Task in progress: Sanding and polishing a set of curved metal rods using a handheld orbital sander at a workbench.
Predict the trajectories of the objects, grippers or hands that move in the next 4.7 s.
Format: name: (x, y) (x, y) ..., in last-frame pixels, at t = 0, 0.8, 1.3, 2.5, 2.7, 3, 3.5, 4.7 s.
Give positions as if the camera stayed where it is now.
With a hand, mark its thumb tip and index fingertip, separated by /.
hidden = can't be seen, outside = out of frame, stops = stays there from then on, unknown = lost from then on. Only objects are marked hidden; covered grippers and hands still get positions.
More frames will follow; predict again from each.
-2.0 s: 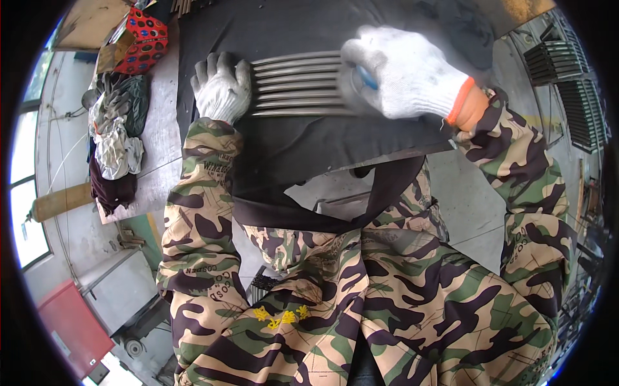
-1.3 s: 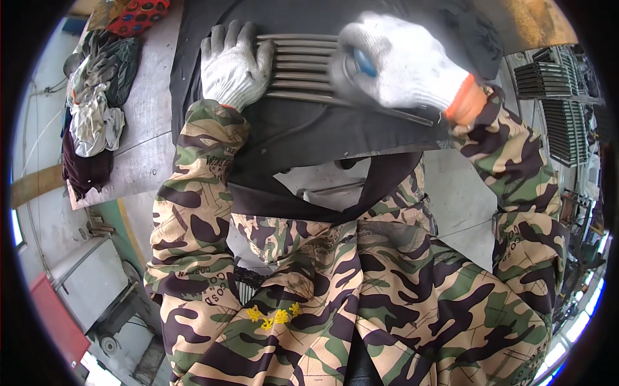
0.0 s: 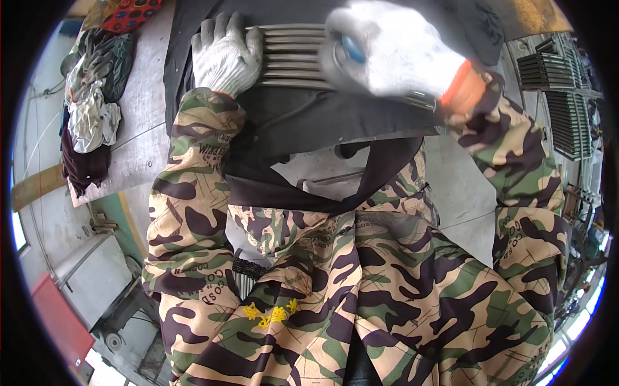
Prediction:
blue orbital sander: (345, 56) (355, 23) (477, 34) (468, 64) (466, 57) (469, 58) (468, 60) (399, 30)
set of metal rods: (314, 56) (312, 72) (290, 64) (270, 59) (275, 62) (279, 59) (276, 55) (302, 32)
left hand: (254, 32)/(241, 17) (265, 71)/(236, 40) (356, 101)/(364, 34) (332, 30)/(332, 7) (351, 41)/(341, 8) (366, 87)/(358, 19) (377, 30)/(360, 3) (316, 26)/outside
right hand: (350, 45)/(352, 32) (363, 16)/(351, 0) (483, 29)/(484, 8) (473, 70)/(477, 42) (473, 63)/(476, 31) (475, 63)/(479, 32) (474, 67)/(478, 34) (401, 25)/(399, 7)

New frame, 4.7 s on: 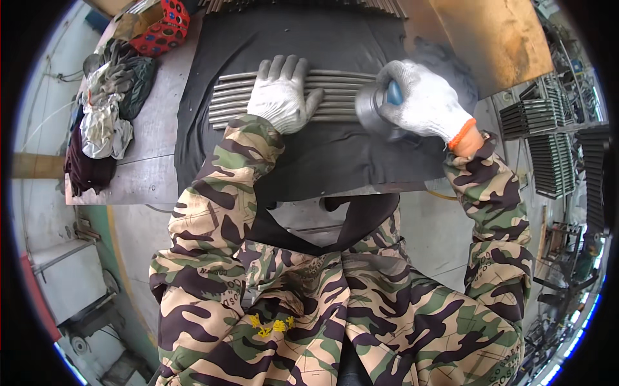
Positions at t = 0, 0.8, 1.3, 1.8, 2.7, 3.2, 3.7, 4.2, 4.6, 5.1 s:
blue orbital sander: (384, 102) (376, 90) (376, 85) (364, 92) (334, 97) (320, 93) (316, 86) (315, 98) (312, 93) (315, 92)
set of metal rods: (306, 96) (304, 101) (304, 103) (302, 98) (302, 105) (297, 104) (303, 104) stops
left hand: (317, 92)/(303, 62) (323, 92)/(306, 65) (320, 90)/(303, 64) (291, 87)/(270, 60) (277, 93)/(259, 67) (268, 93)/(262, 69) (269, 91)/(252, 65) (271, 94)/(252, 67) (269, 86)/(251, 63) (273, 95)/(257, 69)
right hand: (386, 99)/(386, 82) (378, 83)/(383, 67) (375, 80)/(381, 63) (360, 82)/(365, 61) (329, 84)/(330, 58) (313, 85)/(318, 63) (309, 80)/(315, 56) (309, 77)/(317, 64) (307, 79)/(319, 66) (309, 73)/(317, 59)

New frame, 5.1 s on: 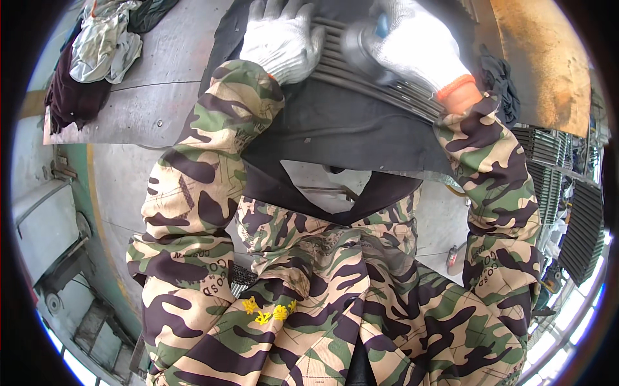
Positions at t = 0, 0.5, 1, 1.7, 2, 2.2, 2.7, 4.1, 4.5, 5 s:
blue orbital sander: (370, 42) (375, 45) (373, 38) (368, 57) (399, 65) (410, 78) (413, 84) (422, 93) (424, 85) (420, 79)
set of metal rods: (344, 55) (347, 56) (346, 60) (349, 56) (355, 61) (349, 57) (356, 61) (345, 70) (342, 70) (348, 75)
left hand: (314, 32)/(303, 1) (320, 26)/outside (321, 29)/outside (317, 19)/outside (317, 26)/outside (313, 22)/(305, 1) (335, 45)/(327, 14) (334, 51)/(321, 14) (328, 55)/(319, 19) (310, 56)/(304, 18)
right hand: (372, 20)/(382, 9) (379, 24)/(389, 15) (379, 22)/(389, 13) (369, 39)/(382, 22) (399, 52)/(407, 35) (411, 64)/(418, 50) (421, 79)/(421, 61) (428, 88)/(429, 66) (427, 81)/(428, 64) (426, 74)/(429, 60)

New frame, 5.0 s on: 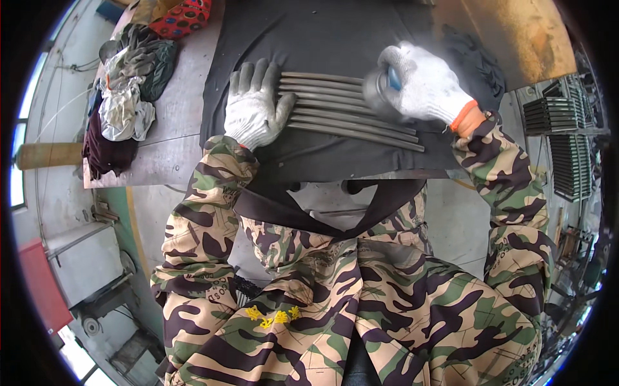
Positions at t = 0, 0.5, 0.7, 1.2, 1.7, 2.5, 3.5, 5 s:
blue orbital sander: (386, 87) (348, 70) (340, 73) (342, 74) (332, 66) (367, 78) (401, 102) (323, 91)
set of metal rods: (325, 103) (329, 100) (328, 98) (327, 99) (327, 101) (330, 94) (323, 99) (323, 88)
left hand: (289, 96)/(275, 65) (296, 89)/(282, 57) (293, 85)/(279, 53) (293, 84)/(280, 55) (289, 86)/(279, 58) (290, 69)/(280, 45) (273, 71)/(262, 50) (289, 55)/(279, 42)
right hand: (389, 81)/(389, 66) (351, 66)/(350, 51) (341, 66)/(342, 50) (338, 63)/(342, 48) (330, 59)/(331, 43) (366, 67)/(365, 51) (406, 92)/(405, 78) (321, 81)/(323, 69)

